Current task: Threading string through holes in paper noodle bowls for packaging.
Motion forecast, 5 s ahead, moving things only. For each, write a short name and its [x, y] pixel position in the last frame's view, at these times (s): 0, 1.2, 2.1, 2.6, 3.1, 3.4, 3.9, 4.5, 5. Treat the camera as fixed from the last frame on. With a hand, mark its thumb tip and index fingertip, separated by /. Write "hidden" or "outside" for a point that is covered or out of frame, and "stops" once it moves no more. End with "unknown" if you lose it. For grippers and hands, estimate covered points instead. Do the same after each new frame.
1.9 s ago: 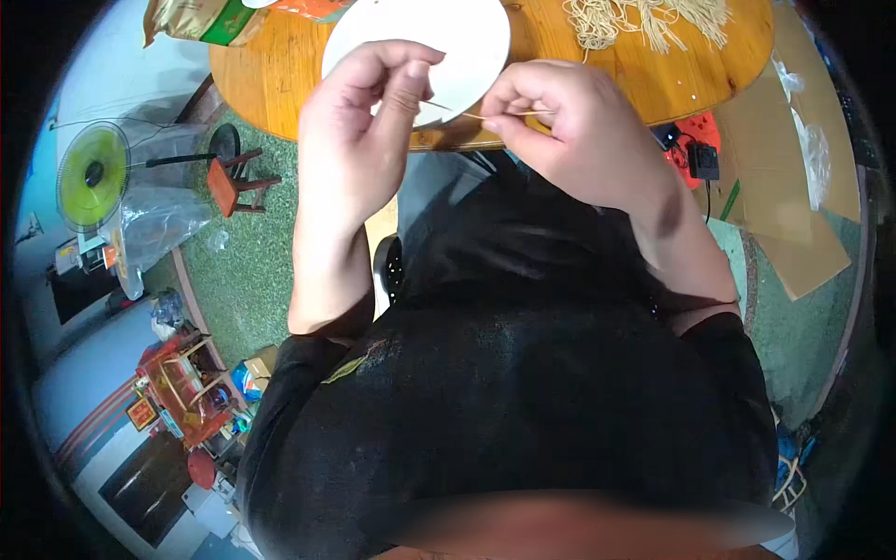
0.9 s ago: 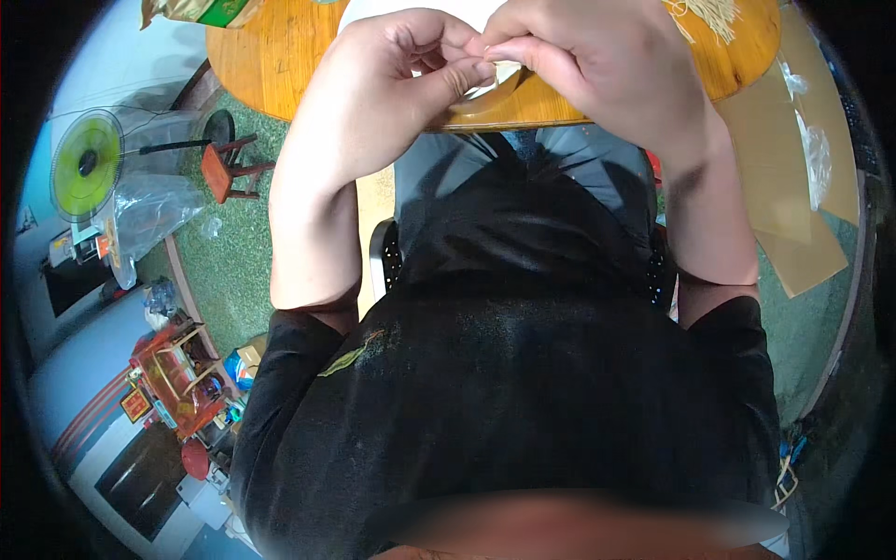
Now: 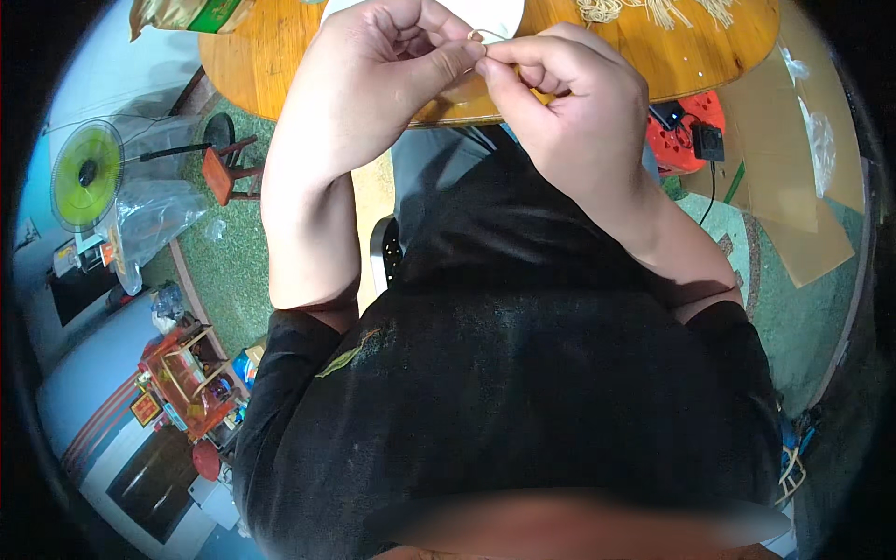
beige string: [484, 38] [490, 39] [479, 56] [472, 39] [489, 39] [493, 43] [496, 32] [476, 47] [466, 49]
left hand: [475, 51]/[472, 51] [467, 60]/[468, 50] [443, 101]/[451, 95] [484, 50]/[474, 38] [480, 44]/[478, 47] [482, 42]/[492, 40] [482, 42]/[493, 26] [438, 65]/[458, 27] [465, 74]/[457, 38]
right hand: [488, 65]/[495, 58] [505, 65]/[497, 55] [526, 20]/[534, 26] [498, 25]/[498, 13] [486, 85]/[478, 79] [488, 83]/[485, 78] [500, 63]/[498, 57] [496, 61]/[519, 71] [490, 57]/[510, 64]

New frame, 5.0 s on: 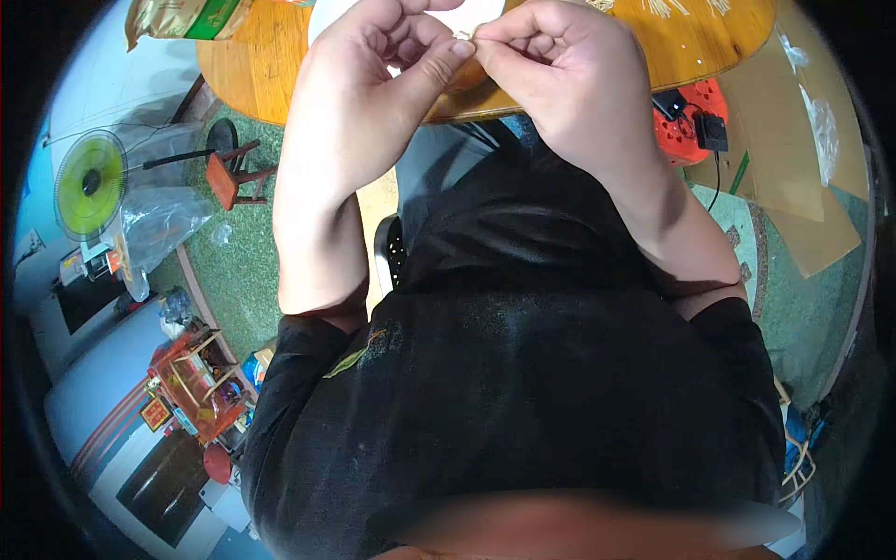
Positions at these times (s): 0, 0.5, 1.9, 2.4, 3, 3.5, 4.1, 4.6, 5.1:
beige string: [468, 35] [486, 25] [493, 14] [500, 24] [521, 102] [533, 79] [519, 61] [519, 23] outside
left hand: [466, 57]/[458, 20] [474, 38]/[472, 35] [477, 28]/[481, 15] [493, 22]/[499, 26] [483, 36]/[477, 27] [500, 67]/[511, 34] [383, 48]/[389, 45] [285, 97]/[263, 104] [376, 74]/[372, 61]
right hand: [492, 44]/[513, 52] [501, 40]/[494, 43] [505, 29]/[527, 22] [512, 35]/[531, 25] [539, 115]/[542, 113] [551, 90]/[547, 78] [654, 112]/[650, 87] [655, 83]/[610, 80] outside

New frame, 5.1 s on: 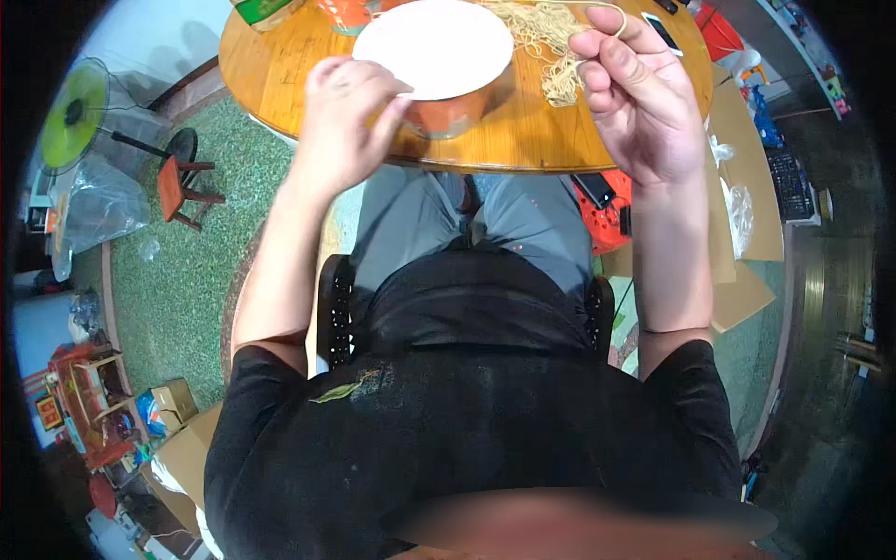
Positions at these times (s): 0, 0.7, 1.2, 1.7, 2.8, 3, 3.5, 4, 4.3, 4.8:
orange paper noodle bowl with white interior: [435, 62] [435, 62] [435, 62] [453, 84] [452, 87] [445, 81] [444, 78] [452, 74] [450, 80] [445, 79]
beige string: [595, 7] [515, 85] [504, 102] [491, 95] [488, 89] [492, 86] [506, 83] [493, 71] stops
left hand: [402, 101]/[403, 90] [480, 118]/[488, 101] [470, 138]/[483, 120] [449, 70]/[458, 59] [474, 89]/[472, 87] [477, 82]/[475, 77] [473, 80]/[472, 69] [492, 66]/[491, 58] [483, 74]/[484, 66] [487, 75]/[489, 58]
right hand: [600, 35]/[577, 15] [543, 92]/[528, 64] [496, 140]/[500, 123] [494, 109]/[500, 106] [493, 105]/[493, 99] [517, 88]/[518, 79] [539, 76]/[532, 69] [505, 67]/[522, 62] [502, 76]/[520, 69] [497, 82]/[511, 72]

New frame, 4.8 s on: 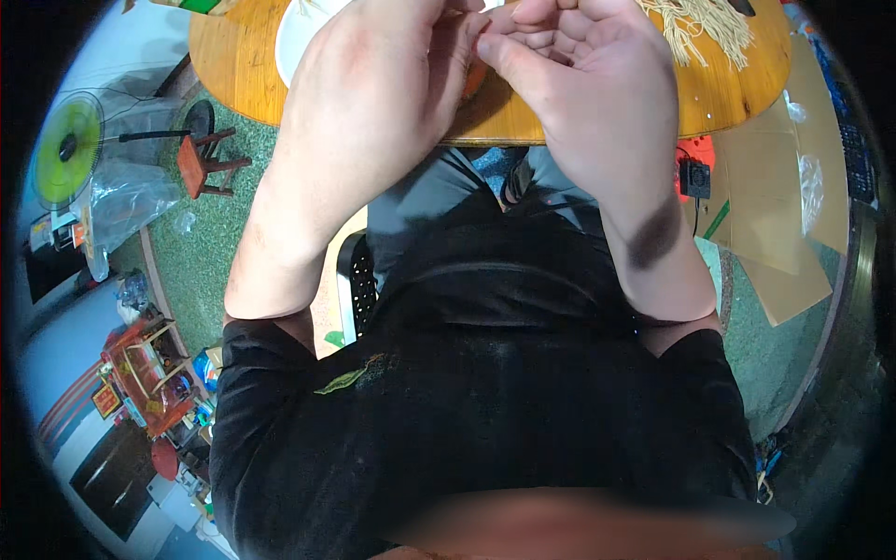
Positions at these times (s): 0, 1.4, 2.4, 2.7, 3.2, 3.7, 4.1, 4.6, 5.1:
orange paper noodle bowl with white interior: [406, 49] [411, 62] [453, 84] [455, 94] [448, 68] [443, 66] [458, 69] [484, 83] [441, 78]
beige string: [483, 21] [493, 31] [514, 43] [512, 50] [494, 70] [478, 27] [498, 30] [587, 39] [567, 80]
left hand: [472, 32]/[469, 5] [508, 51]/[523, 26] [482, 49]/[490, 57] [480, 73]/[486, 89] [472, 27]/[463, 24] [456, 14]/outside [508, 37]/[542, 9] [579, 19]/outside [543, 67]/[618, 9]
right hand: [496, 39]/[516, 22] [510, 40]/outside [536, 82]/[559, 59] [527, 69]/[550, 57] [520, 96]/[523, 98] [516, 50]/[514, 49] [527, 39]/[514, 34] [559, 50]/[542, 49] [582, 94]/[581, 78]

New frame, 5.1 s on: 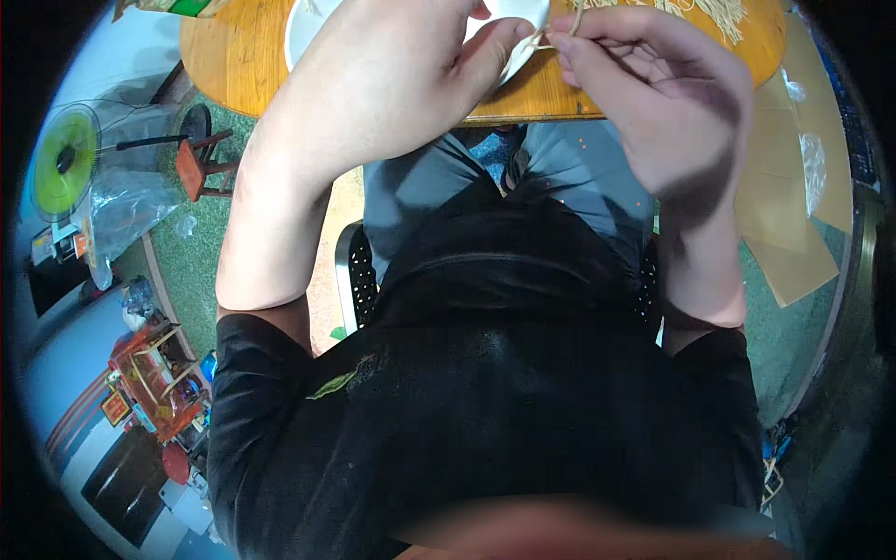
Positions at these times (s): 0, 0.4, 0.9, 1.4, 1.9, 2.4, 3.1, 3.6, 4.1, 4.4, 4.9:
orange paper noodle bowl with white interior: [420, 42] [407, 48] [448, 67] [441, 83] [393, 18] [466, 40] hidden hidden hidden hidden hidden
beige string: [553, 39] [532, 29] [557, 26] [545, 36] [532, 72] [493, 2] hidden hidden hidden hidden hidden
left hand: [526, 27]/outside [516, 33]/outside [535, 8]/outside [531, 26]/[538, 23] [479, 18]/[478, 12] [454, 140]/[456, 45] [453, 34]/outside [475, 57]/[453, 30] [482, 47]/[458, 23] [477, 52]/[455, 30] outside/[215, 4]
right hand: [571, 55]/[569, 38] [549, 37]/[558, 21] [576, 41]/[573, 4] [556, 42]/[574, 27] [565, 84]/[597, 67] [596, 157]/[630, 40] unknown

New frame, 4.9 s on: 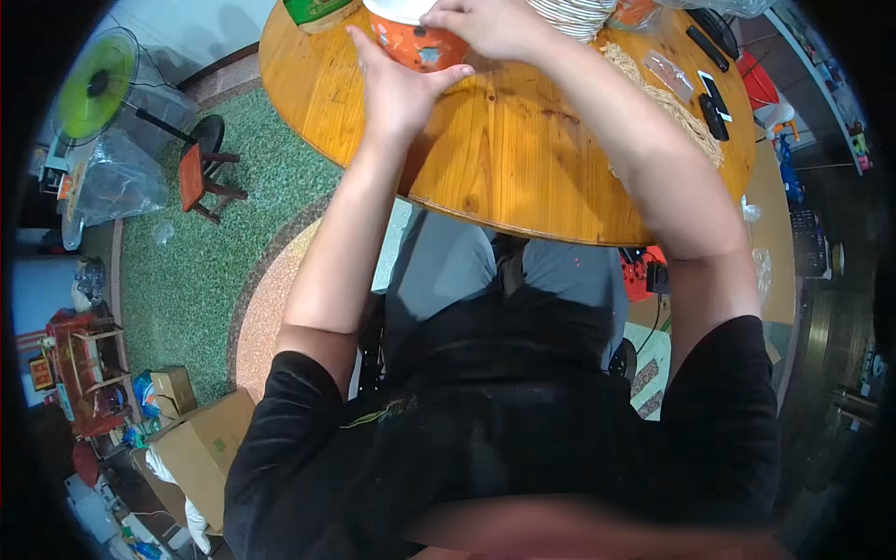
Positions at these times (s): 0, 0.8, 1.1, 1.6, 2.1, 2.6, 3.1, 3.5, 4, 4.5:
orange paper noodle bowl with white interior: [413, 14] outside [385, 3] [518, 74] [530, 118] [516, 114] stops
orange paper noodle bowl stack: [420, 45] [392, 34] [387, 40] [392, 28] [461, 42] stops
beige string: hidden hidden hidden hidden hidden hidden hidden [641, 193] [603, 201] [566, 210]
left hand: [461, 66]/[350, 33] [444, 64]/[375, 26] [445, 63]/[369, 26] [427, 60]/[367, 46] [517, 186]/[534, 164] [551, 204]/[563, 182] [572, 280]/[581, 261] [577, 262]/[581, 230] [583, 213]/[581, 206] [537, 213]/[533, 209]
right hand: [428, 21]/[436, 23] [409, 18]/[431, 10] [404, 25]/[422, 16] [603, 108]/[614, 109] [630, 171]/[649, 145] [655, 167]/[658, 168] [656, 170]/[659, 173] [650, 194]/[640, 191] [605, 213]/[597, 207] [587, 215]/[588, 206]

